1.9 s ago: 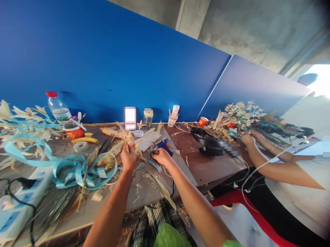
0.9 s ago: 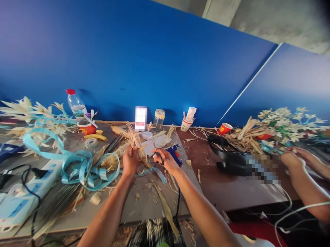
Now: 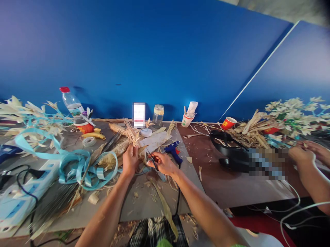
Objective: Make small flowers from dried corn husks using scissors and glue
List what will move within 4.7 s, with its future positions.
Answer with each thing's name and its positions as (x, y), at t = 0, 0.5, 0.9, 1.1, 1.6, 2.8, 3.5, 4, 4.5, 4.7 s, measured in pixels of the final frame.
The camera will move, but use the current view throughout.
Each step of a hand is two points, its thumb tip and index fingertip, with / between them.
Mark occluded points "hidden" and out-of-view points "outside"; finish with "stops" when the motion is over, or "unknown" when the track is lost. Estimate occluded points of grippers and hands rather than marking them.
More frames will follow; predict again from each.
dried corn husk flower bundle: (134, 137) (134, 138) (134, 138) (136, 140) (139, 143) stops
black-handled scissors: (152, 159) (152, 159) (154, 156) (160, 150) (162, 149) (165, 148) (160, 150) (167, 147) (159, 152) (160, 151)
left hand: (137, 147)/(136, 153) (137, 147)/(137, 153) (138, 147)/(137, 153) (141, 148)/(141, 154) (149, 152)/(146, 158) (152, 151)/(150, 157) (150, 150)/(150, 155) (152, 151)/(150, 154) (147, 148)/(144, 153) (149, 149)/(147, 153)
right hand: (148, 164)/(150, 162) (147, 164)/(149, 162) (149, 160)/(150, 159) (153, 153)/(154, 148) (154, 153)/(157, 147) (158, 150)/(161, 146) (153, 154)/(156, 148) (158, 150)/(163, 144) (152, 157)/(155, 149) (153, 155)/(156, 148)

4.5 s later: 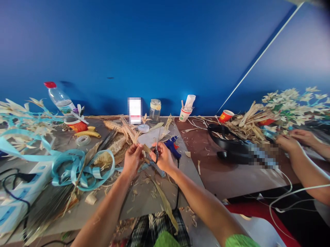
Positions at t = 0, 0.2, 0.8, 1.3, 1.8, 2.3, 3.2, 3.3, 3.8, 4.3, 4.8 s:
left hand: (144, 145)/(141, 150) (146, 146)/(144, 150) (145, 146)/(144, 149) (143, 145)/(142, 148) (145, 145)/(143, 148) (146, 147)/(149, 148) (150, 150)/(147, 155) (153, 151)/(150, 156) (146, 146)/(148, 146) (151, 149)/(150, 148) (152, 150)/(150, 152)
right hand: (150, 154)/(153, 146) (151, 152)/(154, 145) (152, 152)/(154, 146) (150, 155)/(152, 148) (152, 151)/(155, 142) (156, 153)/(155, 145) (151, 151)/(156, 140) (152, 150)/(156, 141) (155, 149)/(158, 141) stops

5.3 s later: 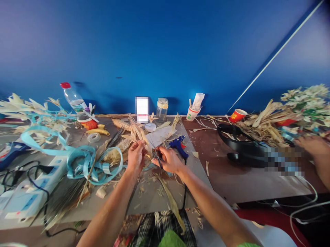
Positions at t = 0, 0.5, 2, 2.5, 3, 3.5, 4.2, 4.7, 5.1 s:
black-handled scissors: (157, 154) (155, 155) (157, 154) (157, 154) (161, 149) (168, 145) (173, 140) (170, 143) (167, 146)
left hand: (146, 141)/(143, 145) (148, 142)/(145, 147) (150, 143)/(147, 145) (150, 143)/(147, 146) (149, 143)/(147, 146) (158, 150)/(154, 155) (158, 148)/(152, 155) (157, 148)/(155, 154) (151, 142)/(149, 147)
right hand: (154, 161)/(155, 155) (152, 162)/(153, 155) (152, 158)/(156, 159) (154, 158)/(156, 159) (156, 152)/(156, 149) (160, 148)/(163, 140) (165, 142)/(168, 136) (164, 147)/(165, 140) (161, 149)/(162, 143)

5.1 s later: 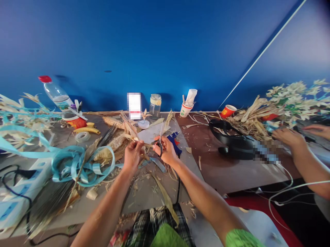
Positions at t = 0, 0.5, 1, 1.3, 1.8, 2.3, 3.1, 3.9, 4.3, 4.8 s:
black-handled scissors: (160, 143) (155, 150) (154, 150) (154, 150) (154, 150) (153, 151) (154, 150) (152, 150) (152, 150) (155, 150)
left hand: (144, 140)/(142, 145) (135, 138)/(134, 145) (134, 138)/(134, 146) (135, 138)/(135, 145) (134, 138)/(133, 145) (134, 138)/(132, 146) (133, 137)/(133, 144) (133, 138)/(132, 144) (133, 138)/(134, 143) (133, 138)/(134, 140)
right hand: (154, 146)/(155, 140) (151, 156)/(152, 152) (151, 157)/(155, 155) (150, 158)/(156, 156) (150, 157)/(155, 156) (149, 158)/(155, 156) (151, 157)/(156, 155) (154, 156)/(155, 153) stops

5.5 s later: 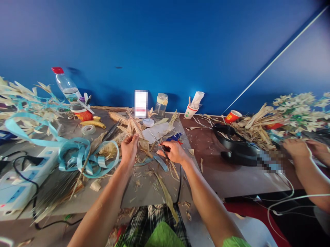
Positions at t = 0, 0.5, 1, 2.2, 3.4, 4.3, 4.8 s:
black-handled scissors: (163, 148) (164, 141) (160, 142) (154, 159) stops
thin wooden stick: hidden hidden hidden (169, 145) (166, 131) (149, 141) (154, 137)
left hand: (139, 134)/(139, 138) (143, 134)/(142, 139) (142, 134)/(139, 141) (142, 135)/(140, 141) (142, 136)/(140, 142) (142, 135)/(141, 142) (150, 139)/(148, 141)
right hand: (158, 151)/(160, 149) (158, 146)/(163, 140) (160, 150)/(164, 141) (171, 154)/(172, 146) (166, 143)/(165, 146) (147, 141)/(146, 148) (154, 137)/(158, 147)

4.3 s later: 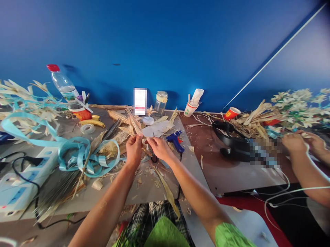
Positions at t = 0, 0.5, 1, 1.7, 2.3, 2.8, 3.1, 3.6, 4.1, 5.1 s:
thin wooden stick: (150, 140) (154, 135) (154, 135) (154, 140) (157, 141) (170, 161) (164, 153) (155, 140) (170, 158) (170, 138)
left hand: (142, 134)/(141, 141) (151, 138)/(149, 140) (150, 138)/(148, 144) (153, 140)/(152, 146) (155, 142)/(153, 148) (147, 136)/(145, 142) (150, 138)/(148, 146) (152, 140)/(148, 148) (148, 137)/(146, 143) (145, 135)/(144, 141)
right hand: (148, 139)/(147, 147) (155, 135)/(159, 146) (154, 137)/(154, 143) (156, 135)/(157, 149) (156, 137)/(161, 152) (162, 129)/(158, 146) (152, 136)/(157, 151) (155, 137)/(164, 152) (156, 138)/(154, 138) (172, 124)/(165, 138)

